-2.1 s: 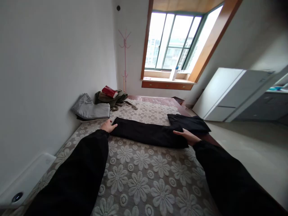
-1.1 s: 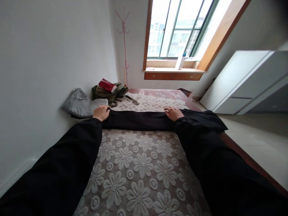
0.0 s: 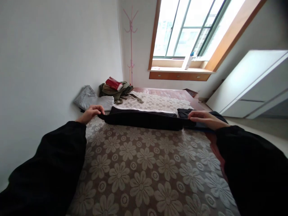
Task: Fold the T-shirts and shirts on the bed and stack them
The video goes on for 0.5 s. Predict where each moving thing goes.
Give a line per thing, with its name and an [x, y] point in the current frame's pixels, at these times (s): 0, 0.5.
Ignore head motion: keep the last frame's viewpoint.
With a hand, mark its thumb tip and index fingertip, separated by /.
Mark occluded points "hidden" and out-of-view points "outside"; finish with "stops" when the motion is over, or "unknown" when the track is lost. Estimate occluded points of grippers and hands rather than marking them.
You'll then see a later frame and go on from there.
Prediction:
black T-shirt with white trim and red logo: [144, 119] [143, 133]
left hand: [102, 111]/[104, 113] [115, 108]/[115, 106]
right hand: [187, 117]/[187, 119] [172, 114]/[172, 114]

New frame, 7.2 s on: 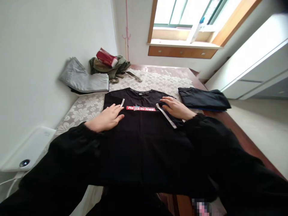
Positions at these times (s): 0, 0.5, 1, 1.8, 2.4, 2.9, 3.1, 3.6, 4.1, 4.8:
black T-shirt with white trim and red logo: [141, 137] [141, 137] [141, 137] [139, 124] [139, 125] [139, 124] stops
left hand: [123, 116]/[123, 108] [120, 104]/[121, 98] [117, 102]/[116, 95] [105, 93]/[105, 93] [107, 93]/[107, 92] [109, 94]/[111, 94] [109, 94]/[112, 93] [108, 95]/[109, 93] [111, 95]/[111, 92] [119, 100]/[119, 95]
right hand: [162, 106]/[159, 101] [161, 105]/[161, 98] [162, 101]/[162, 94] [173, 96]/[173, 99] [175, 98]/[175, 97] [173, 97]/[169, 95] [171, 96]/[169, 97] [173, 96]/[169, 96] [166, 97]/[163, 93] [159, 100]/[159, 95]

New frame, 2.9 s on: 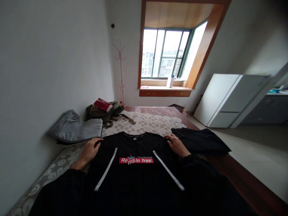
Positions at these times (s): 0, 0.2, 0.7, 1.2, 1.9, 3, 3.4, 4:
left hand: [100, 142]/[103, 141] [101, 143]/[104, 140] [100, 143]/[101, 139] [102, 143]/[103, 139] [111, 149]/[112, 141] [111, 149]/[113, 141] [111, 149]/[113, 141] [115, 145]/[116, 141]
right hand: [168, 140]/[164, 138] [166, 140]/[164, 140] [169, 139]/[164, 139] [161, 141]/[158, 136] [155, 145]/[154, 138] [154, 146]/[153, 138] [154, 146]/[154, 138] [151, 144]/[150, 138]

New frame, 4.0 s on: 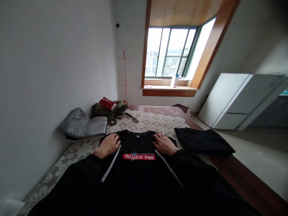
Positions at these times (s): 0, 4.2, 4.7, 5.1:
black T-shirt with white trim and red logo: [140, 177] outside [141, 177] [141, 176]
right hand: [154, 143]/[153, 136] outside [176, 138]/[178, 139] [174, 140]/[174, 139]

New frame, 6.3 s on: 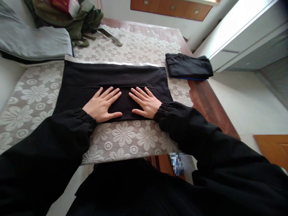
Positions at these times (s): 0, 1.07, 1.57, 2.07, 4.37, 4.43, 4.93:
left hand: [121, 113]/[121, 93] [106, 111]/[102, 94] [113, 99]/[108, 94] [115, 108]/[116, 89] [52, 131]/[52, 112] [52, 130]/[53, 113] unknown

